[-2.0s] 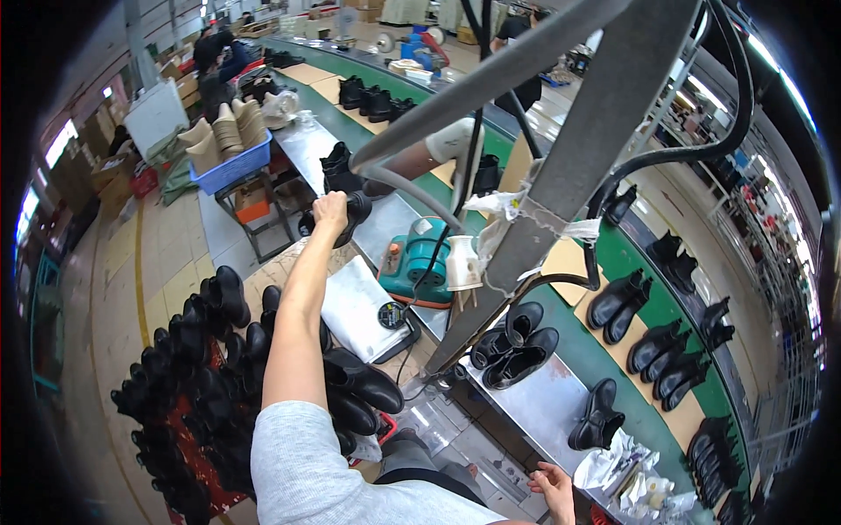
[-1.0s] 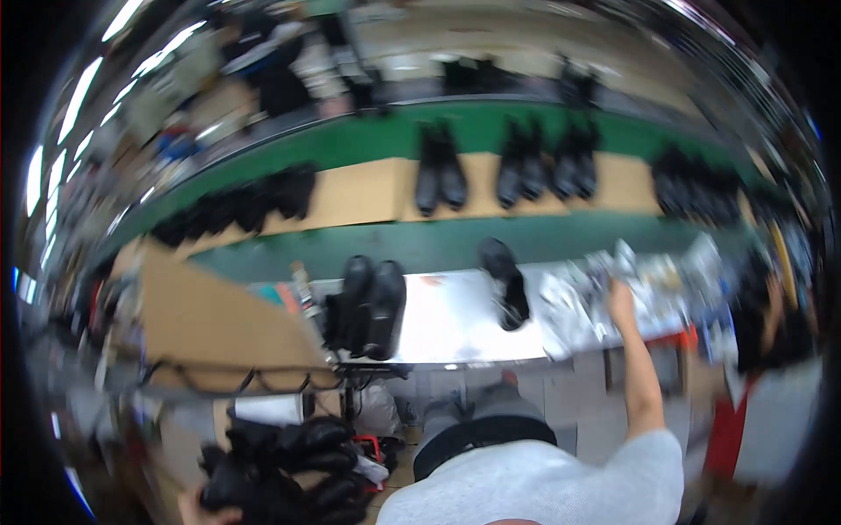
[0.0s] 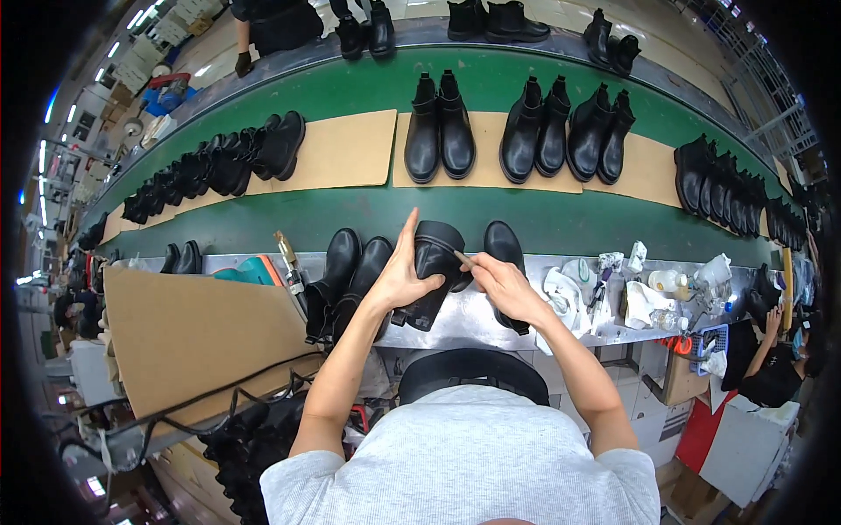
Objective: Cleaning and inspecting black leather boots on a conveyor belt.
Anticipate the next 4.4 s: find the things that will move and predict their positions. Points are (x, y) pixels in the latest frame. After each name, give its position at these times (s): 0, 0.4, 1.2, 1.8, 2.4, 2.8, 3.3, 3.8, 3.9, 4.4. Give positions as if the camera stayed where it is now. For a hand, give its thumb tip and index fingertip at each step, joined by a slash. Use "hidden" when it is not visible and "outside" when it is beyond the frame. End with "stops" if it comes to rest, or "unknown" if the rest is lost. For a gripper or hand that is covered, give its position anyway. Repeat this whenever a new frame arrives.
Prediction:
black leather ankle boot: (431, 272) (453, 272) (487, 264) (441, 240) (457, 257) stops
black leather ankle boot: hidden hidden hidden hidden outside outside outside (289, 22) (292, 24) (302, 46)
thin wooden-handled tool: (464, 260) (466, 239) (488, 229) (608, 251) hidden hidden hidden hidden hidden hidden
left hand: (440, 280)/(419, 214) (464, 271)/(447, 215) (492, 262)/(478, 209) (470, 307)/(498, 283) (350, 77)/(345, 69) (230, 28)/(230, 49) outside/(234, 20) (308, 42)/(299, 53) (314, 47)/(300, 59) (332, 76)/(319, 78)
right hand: (478, 268)/(471, 268) (473, 240)/(482, 253) (492, 225)/(511, 251) (602, 260)/(605, 260) (618, 283)/(626, 273) (617, 299)/(635, 286) (620, 293)/(633, 279) (614, 293)/(632, 277) (614, 288)/(632, 272) (595, 213)/(604, 194)

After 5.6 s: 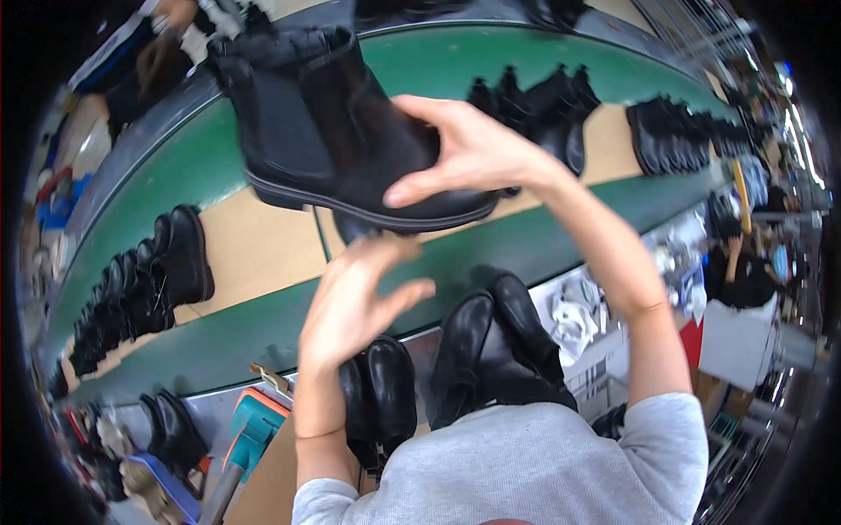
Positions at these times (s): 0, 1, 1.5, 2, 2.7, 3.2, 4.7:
black leather ankle boot: (335, 138) (539, 388) (513, 384) (499, 363) (506, 365) (495, 366) hidden
small brown cleaning block: hidden hidden hidden (635, 298) (575, 420) (580, 398) hidden
white cleaning rag: (573, 322) (587, 356) (596, 370) stops
left hand: (426, 290)/(408, 252) (497, 430)/(506, 407) (487, 429)/(500, 407) (513, 436)/(520, 408) (523, 435)/(520, 408) (504, 438)/(505, 407) (325, 288)/(318, 268)
right hand: (399, 214)/(379, 129) (544, 365)/(543, 356) (610, 290)/(618, 283) (634, 297)/(635, 290) (549, 402)/(560, 388) (573, 380)/(576, 364) (544, 309)/(536, 296)

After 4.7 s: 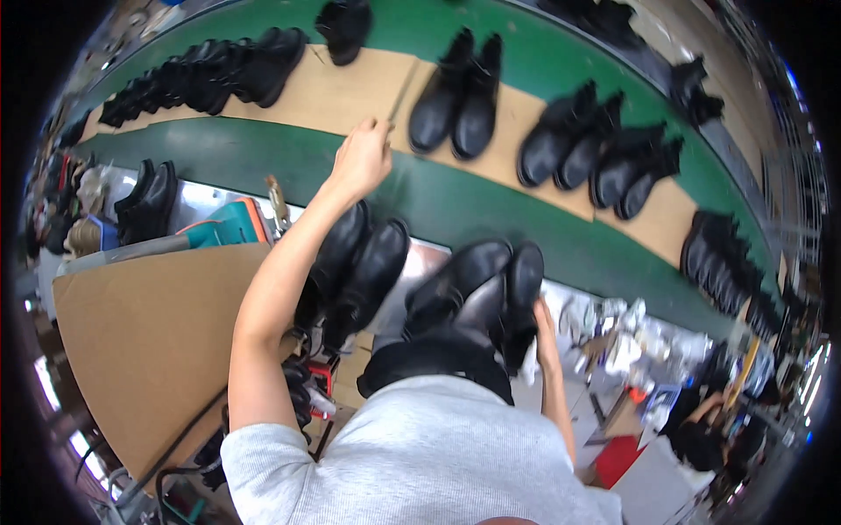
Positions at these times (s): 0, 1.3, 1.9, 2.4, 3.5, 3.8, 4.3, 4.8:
black leather ankle boot: (455, 283) (494, 242) (499, 344) (499, 344) (446, 279) (465, 300) (427, 282) (447, 272)
black leather ankle boot: (522, 302) (526, 227) (527, 261) (555, 283) (541, 294) (548, 310) (502, 293) (489, 291)
white cleaning rag: (541, 382) (541, 382) (541, 382) (541, 382) (541, 382) (541, 382) (541, 382) (540, 340)
left hand: (383, 149)/(390, 131) (452, 212)/(459, 226) (481, 289)/(473, 233) (570, 283)/(569, 265) (442, 252)/(446, 236) (454, 267)/(486, 263) (450, 271)/(423, 227) (473, 333)/(450, 325)
right hand: (539, 307)/(537, 297) (545, 247)/(526, 248) (534, 289)/(520, 275) (552, 299)/(541, 280) (548, 277)/(537, 253) (564, 299)/(537, 269) (509, 285)/(520, 264) (526, 345)/(526, 321)

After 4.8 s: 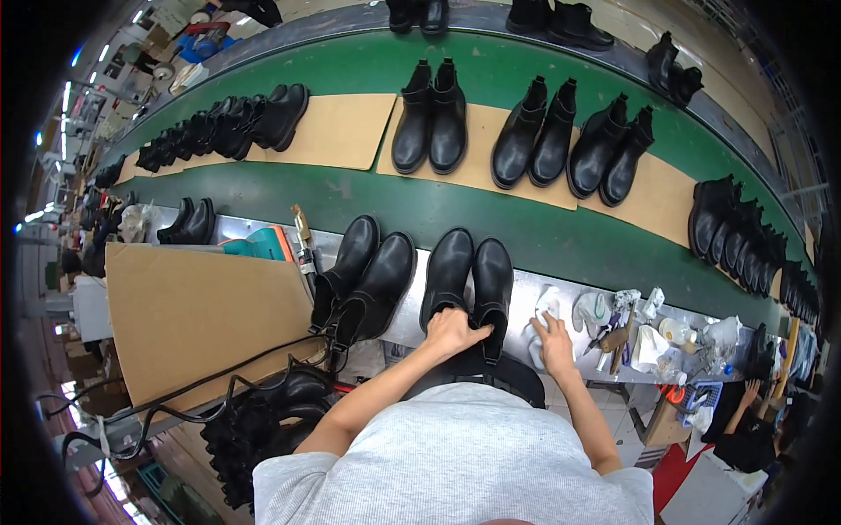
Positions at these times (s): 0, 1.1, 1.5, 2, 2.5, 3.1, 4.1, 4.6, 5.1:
black leather ankle boot: (447, 276) (312, 107) stops
black leather ankle boot: (491, 291) (336, 109) stops
black leather ankle boot: (413, 118) (414, 141) (450, 142) (504, 295) (537, 255) (521, 269) (550, 268) (531, 212) (499, 289)
black leather ankle boot: (447, 118) (444, 123) (465, 188) (452, 294) (506, 289) (466, 259) (486, 272) (486, 204) (458, 282)
white cleaning rag: (544, 328) (565, 314) (577, 320) stops
left hand: (478, 331)/(455, 326) (425, 83)/(413, 80) (444, 173)/(453, 167) (421, 275)/(434, 295) (444, 247)/(478, 268) (444, 254)/(477, 251) (471, 289)/(461, 224) (460, 215)/(466, 230) (476, 274)/(446, 261)
right hand: (540, 346)/(537, 321) (569, 339)/(590, 316) (611, 304)/(621, 283) (512, 289)/(528, 289) (560, 284)/(528, 284) (554, 277)/(550, 263) (569, 252)/(572, 259) (557, 226)/(534, 240) (513, 278)/(516, 283)

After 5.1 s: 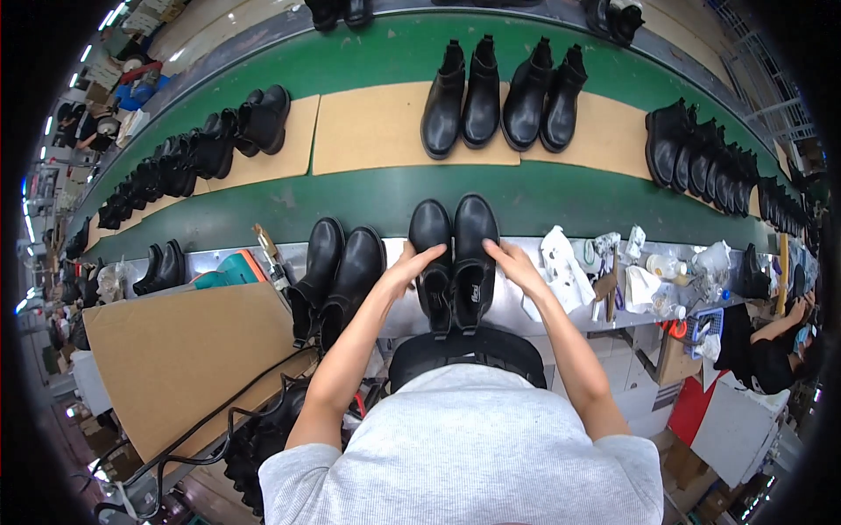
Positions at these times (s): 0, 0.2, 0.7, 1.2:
black leather ankle boot: (474, 259) (476, 259) (519, 268) (537, 268)
black leather ankle boot: (431, 260) (433, 261) (410, 267) (409, 270)
left hand: (446, 248)/(416, 241) (449, 241)/(402, 212) (400, 216)/(433, 208) (413, 219)/(437, 196)
right hand: (485, 244)/(491, 249) (457, 244)/(500, 218) (525, 226)/(497, 211) (553, 223)/(523, 209)

